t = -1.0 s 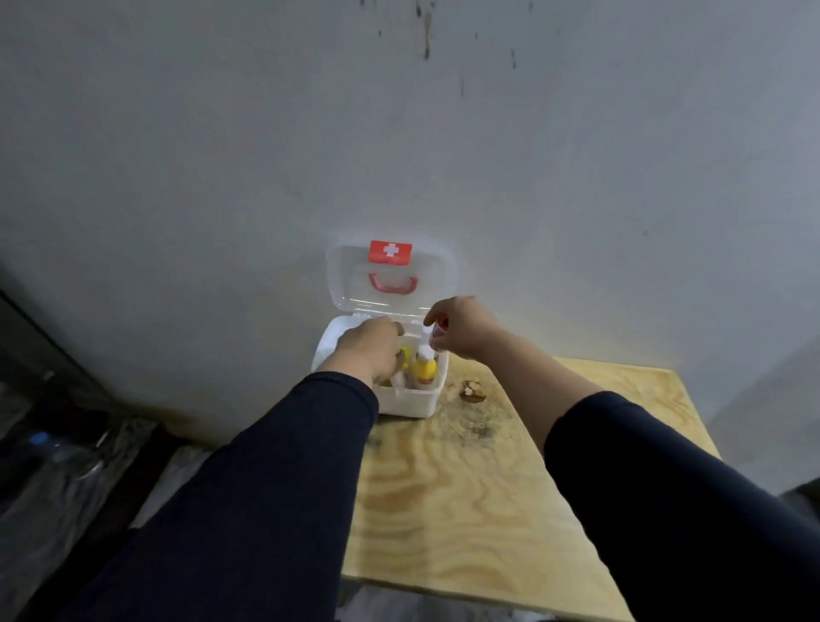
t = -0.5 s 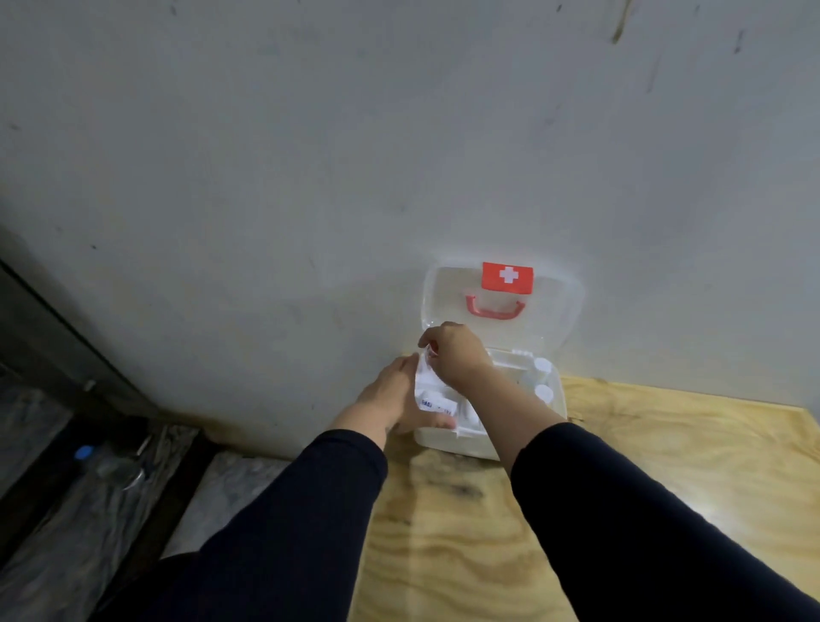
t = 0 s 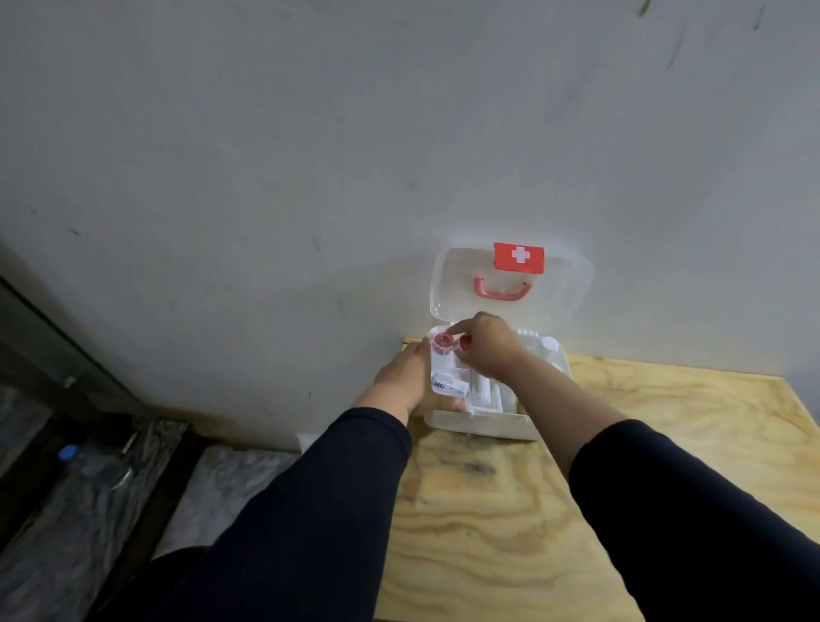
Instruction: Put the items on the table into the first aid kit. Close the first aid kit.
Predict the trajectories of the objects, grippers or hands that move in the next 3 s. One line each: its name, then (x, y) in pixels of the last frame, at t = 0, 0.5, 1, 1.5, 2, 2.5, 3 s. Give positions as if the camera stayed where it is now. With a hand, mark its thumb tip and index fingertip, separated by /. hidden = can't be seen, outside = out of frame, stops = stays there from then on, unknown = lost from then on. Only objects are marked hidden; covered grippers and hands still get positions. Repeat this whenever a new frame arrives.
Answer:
clear first aid kit lid with red latch and handle: (509, 285) (509, 285) (503, 283) (502, 316) (501, 374) (496, 363) (493, 350)
left hand: (477, 410)/(451, 345) (473, 401)/(448, 353) (465, 255)/(438, 242) (474, 317)/(433, 283) (477, 420)/(431, 366) (483, 394)/(480, 334) (487, 376)/(483, 314)
right hand: (463, 346)/(448, 331) (457, 350)/(453, 326) (536, 276)/(548, 240) (543, 336)/(548, 312) (516, 443)/(523, 425) (507, 403)/(523, 345) (505, 387)/(521, 328)

